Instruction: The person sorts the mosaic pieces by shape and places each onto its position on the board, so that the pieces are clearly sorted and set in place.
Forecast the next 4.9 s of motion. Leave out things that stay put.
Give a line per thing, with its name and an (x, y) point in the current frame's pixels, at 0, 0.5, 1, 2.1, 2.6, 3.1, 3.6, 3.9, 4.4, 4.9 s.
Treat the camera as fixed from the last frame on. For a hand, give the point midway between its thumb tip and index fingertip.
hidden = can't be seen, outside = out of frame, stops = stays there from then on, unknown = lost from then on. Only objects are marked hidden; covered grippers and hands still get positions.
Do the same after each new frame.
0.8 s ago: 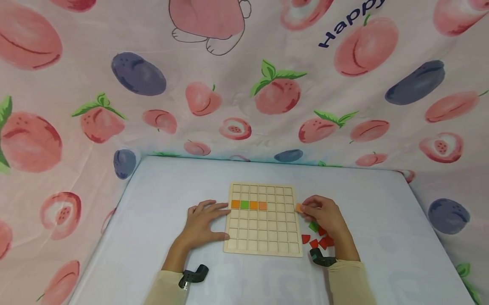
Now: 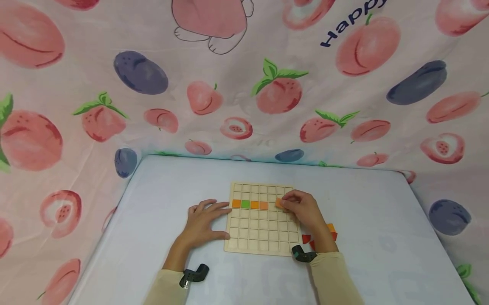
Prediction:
right hand: (281, 201) (278, 201) (277, 203) (275, 204) (276, 202) (276, 204) (276, 204) (279, 203) (301, 205) (313, 222)

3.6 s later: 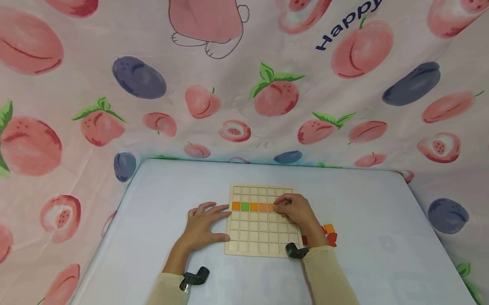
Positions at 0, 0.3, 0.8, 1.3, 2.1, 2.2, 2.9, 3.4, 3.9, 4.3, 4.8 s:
green square tile: hidden hidden (314, 227) (314, 227) (314, 227) (314, 227) (313, 224) (309, 220) (296, 213) (290, 210) (287, 204)
right hand: (275, 206) (278, 205) (300, 206) (312, 223) (313, 226) (313, 226) (313, 224) (311, 219) (299, 208) (292, 205) (288, 199)

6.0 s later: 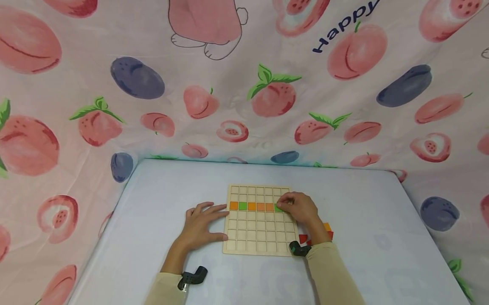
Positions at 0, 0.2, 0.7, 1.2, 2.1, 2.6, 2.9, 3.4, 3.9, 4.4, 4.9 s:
orange square tile: (327, 226) (327, 226) (327, 226) (327, 226) (327, 226) (327, 226) (325, 228) (326, 226) (312, 215) (297, 208) (290, 206)
right hand: (279, 203) (279, 203) (281, 207) (281, 207) (302, 215) (323, 224) (327, 227) (326, 226) (313, 213) (300, 206) (293, 202)

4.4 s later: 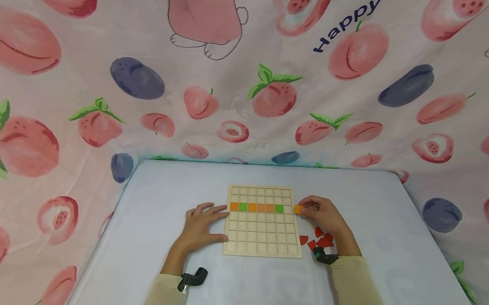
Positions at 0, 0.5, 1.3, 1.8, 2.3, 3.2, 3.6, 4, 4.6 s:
orange square tile: (298, 209) (291, 207) stops
red quarter-circle tile: (303, 240) (303, 240) (303, 240) (303, 240) (303, 240) (303, 240) (303, 240) (302, 236) (304, 222)
red quarter-circle tile: (312, 245) (312, 245) (312, 245) (312, 245) (312, 245) (312, 245) (312, 245) (310, 243) (309, 231)
right hand: (301, 207) (293, 203) (291, 205) (291, 205) (291, 207) (297, 212) (302, 232) (302, 234) (305, 221)

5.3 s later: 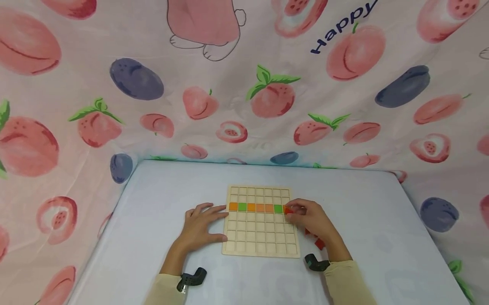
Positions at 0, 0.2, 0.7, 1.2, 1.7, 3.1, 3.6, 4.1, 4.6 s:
red quarter-circle tile: (288, 211) (273, 210) (246, 213) (234, 214) stops
right hand: (286, 211) (272, 211) (248, 211) (238, 211) (236, 213) (237, 215) (253, 215) (288, 218) (306, 224)

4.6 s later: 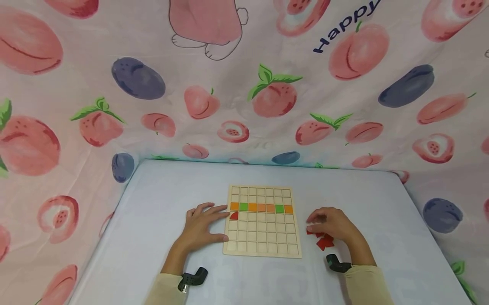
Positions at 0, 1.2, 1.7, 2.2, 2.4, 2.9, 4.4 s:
red quarter-circle tile: (309, 230) (303, 219) (284, 216) (265, 213) (256, 214) (246, 213) (243, 216)
right hand: (308, 224) (300, 217) (284, 216) (265, 214) (257, 214) (246, 210) (245, 214)

